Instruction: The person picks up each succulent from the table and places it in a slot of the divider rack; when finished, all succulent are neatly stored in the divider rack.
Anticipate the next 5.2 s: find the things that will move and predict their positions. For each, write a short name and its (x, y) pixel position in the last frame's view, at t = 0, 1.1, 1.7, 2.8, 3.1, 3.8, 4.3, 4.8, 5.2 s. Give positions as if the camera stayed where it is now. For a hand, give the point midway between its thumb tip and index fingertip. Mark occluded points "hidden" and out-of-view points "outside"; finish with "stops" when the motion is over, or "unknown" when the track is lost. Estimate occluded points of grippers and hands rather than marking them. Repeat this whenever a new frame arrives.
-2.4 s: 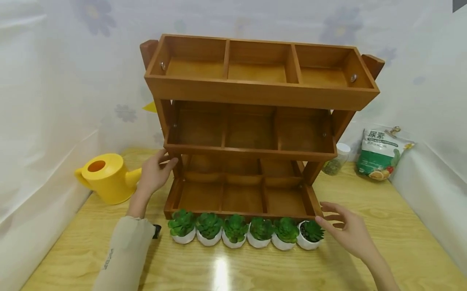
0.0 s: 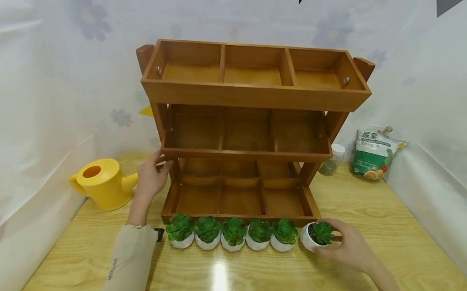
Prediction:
spiky dark succulent in white pot: (317, 236) (305, 192) (293, 188) (281, 197) stops
right hand: (316, 234) (307, 189) (293, 186) (283, 197) (282, 197) (289, 194) (298, 194) (293, 217) (293, 229)

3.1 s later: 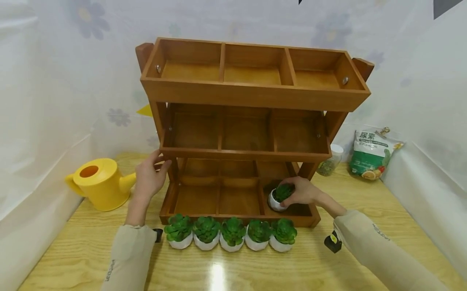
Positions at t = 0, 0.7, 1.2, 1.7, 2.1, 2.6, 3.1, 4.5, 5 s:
green succulent in white pot: (282, 234) (282, 234) (282, 234) (282, 234) (282, 234) (283, 235) (283, 236) (290, 228) (275, 201)
right hand: (281, 197) (288, 194) (297, 194) (292, 217) (293, 229) (287, 235) (284, 235) (290, 227) (276, 203)

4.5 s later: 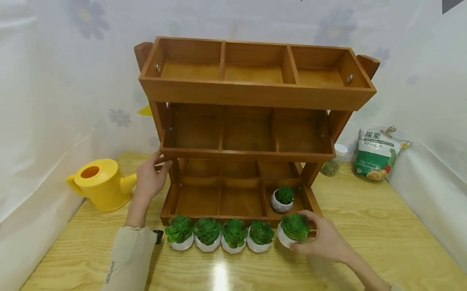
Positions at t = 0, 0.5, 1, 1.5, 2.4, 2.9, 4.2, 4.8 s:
green succulent in white pot: (293, 230) (278, 203) (261, 192) (247, 189) (238, 196) (238, 196) (238, 201) (238, 201)
right hand: (293, 229) (279, 205) (262, 189) (247, 189) (241, 195) (239, 198) (271, 211) (277, 237)

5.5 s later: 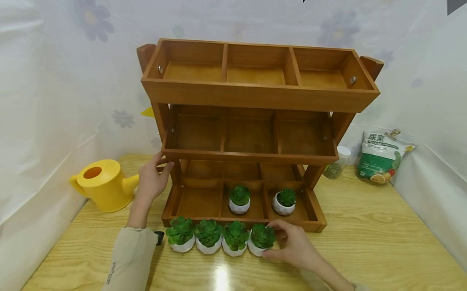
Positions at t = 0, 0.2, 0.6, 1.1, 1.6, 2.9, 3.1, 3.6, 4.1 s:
green succulent in white pot: (261, 239) (261, 240) (262, 241) (262, 241) (261, 234) (212, 195) (205, 194) (195, 193) (191, 195)
right hand: (266, 241) (265, 241) (264, 242) (265, 243) (265, 233) (216, 193) (210, 191) (199, 190) (195, 193)

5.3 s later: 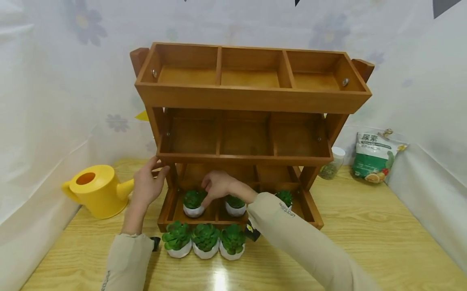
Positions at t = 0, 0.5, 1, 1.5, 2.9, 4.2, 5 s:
leafy green succulent in white pot: (232, 242) (232, 242) (232, 242) (232, 242) (232, 245) (231, 250) (233, 221)
right hand: (203, 197) (212, 204) (231, 221) (243, 229) (238, 249) (231, 254) (237, 224)

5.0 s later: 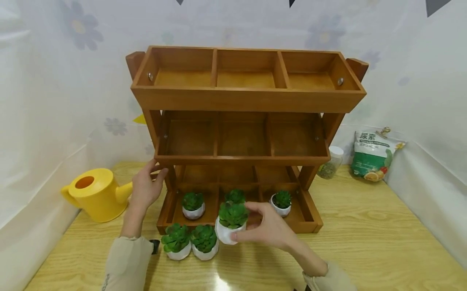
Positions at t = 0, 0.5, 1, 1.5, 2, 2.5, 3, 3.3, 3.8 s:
leafy green succulent in white pot: (231, 221) (240, 194) (255, 168) (279, 143) (289, 134) (285, 133) (292, 139) (290, 141) (292, 143)
right hand: (235, 225) (244, 192) (259, 171) (284, 149) (296, 134) (292, 131) (293, 139) (293, 141) (303, 143)

